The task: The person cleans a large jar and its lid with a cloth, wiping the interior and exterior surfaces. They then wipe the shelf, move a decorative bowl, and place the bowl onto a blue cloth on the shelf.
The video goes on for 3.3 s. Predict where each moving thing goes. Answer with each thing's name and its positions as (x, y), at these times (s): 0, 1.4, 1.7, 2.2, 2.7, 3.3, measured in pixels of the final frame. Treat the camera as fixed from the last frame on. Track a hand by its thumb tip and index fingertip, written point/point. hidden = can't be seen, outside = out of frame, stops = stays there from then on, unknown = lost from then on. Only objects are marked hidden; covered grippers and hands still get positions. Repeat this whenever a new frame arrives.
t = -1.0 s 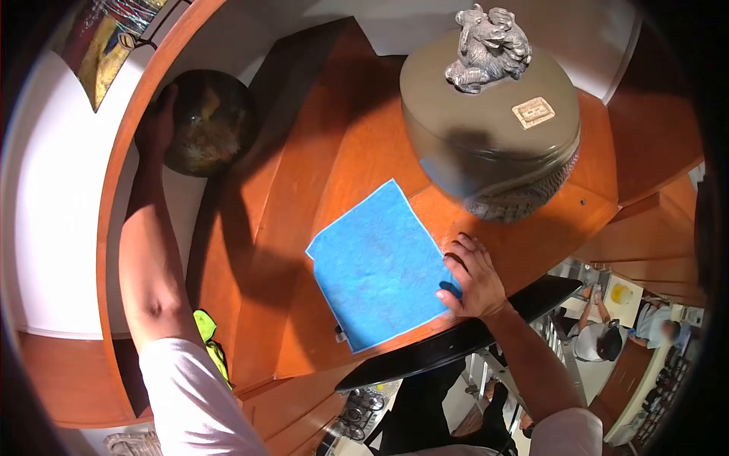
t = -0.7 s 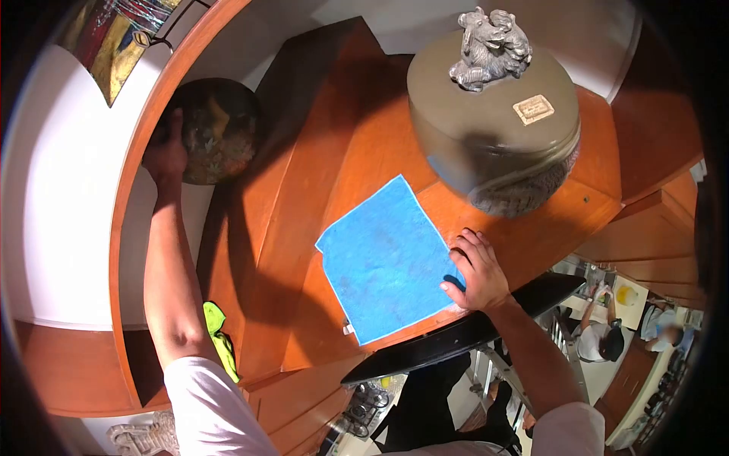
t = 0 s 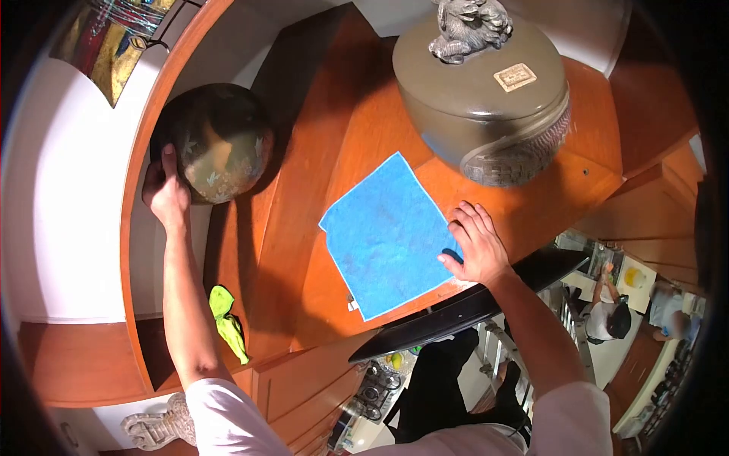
round painted ceramic vase: (214, 144) (362, 229) stops
neon yellow-green cloth: (228, 323) (228, 323) (228, 323) (222, 304) (404, 362) (479, 372)
left hand: (170, 148)/(174, 162) (356, 255)/(324, 262) (372, 265)/(337, 259) (222, 319)/(201, 320) (367, 390)/(373, 381) (456, 409)/(454, 385)
right hand: (442, 258)/(453, 228) (448, 248)/(453, 235) (448, 250)/(450, 235) (455, 249)/(456, 237) (489, 239)/(502, 218) (516, 378)/(513, 361)

